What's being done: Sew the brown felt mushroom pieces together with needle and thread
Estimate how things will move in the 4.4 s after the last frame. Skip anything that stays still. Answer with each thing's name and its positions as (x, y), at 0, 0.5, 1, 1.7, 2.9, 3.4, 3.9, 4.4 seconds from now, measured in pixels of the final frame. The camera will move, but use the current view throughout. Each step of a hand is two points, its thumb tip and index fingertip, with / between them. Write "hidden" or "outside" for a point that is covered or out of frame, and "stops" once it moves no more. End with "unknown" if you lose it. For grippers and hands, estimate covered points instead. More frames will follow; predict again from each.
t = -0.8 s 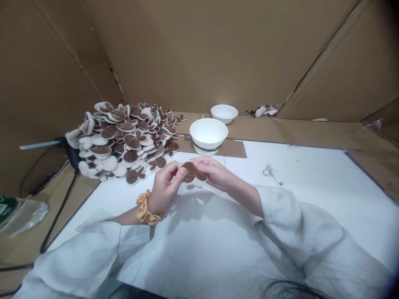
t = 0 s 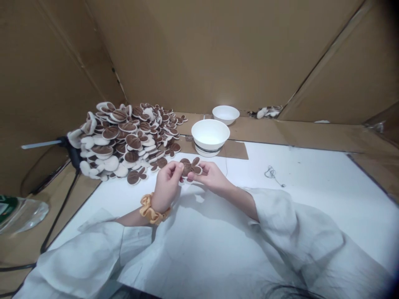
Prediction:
brown and white felt piece: (190, 167) (188, 167) (189, 167) (193, 170) (192, 163) (193, 169) (193, 168) (115, 123)
left hand: (183, 164)/(184, 173) (182, 164)/(182, 175) (183, 164)/(183, 175) (187, 168)/(187, 175) (186, 170)/(183, 157) (188, 171)/(187, 169) (190, 169)/(187, 163) (115, 124)/(108, 109)
right hand: (185, 177)/(188, 173) (189, 171)/(190, 170) (191, 168)/(188, 170) (193, 164)/(195, 169) (194, 168)/(197, 161) (194, 171)/(196, 168) (191, 168)/(193, 164) (200, 173)/(201, 171)

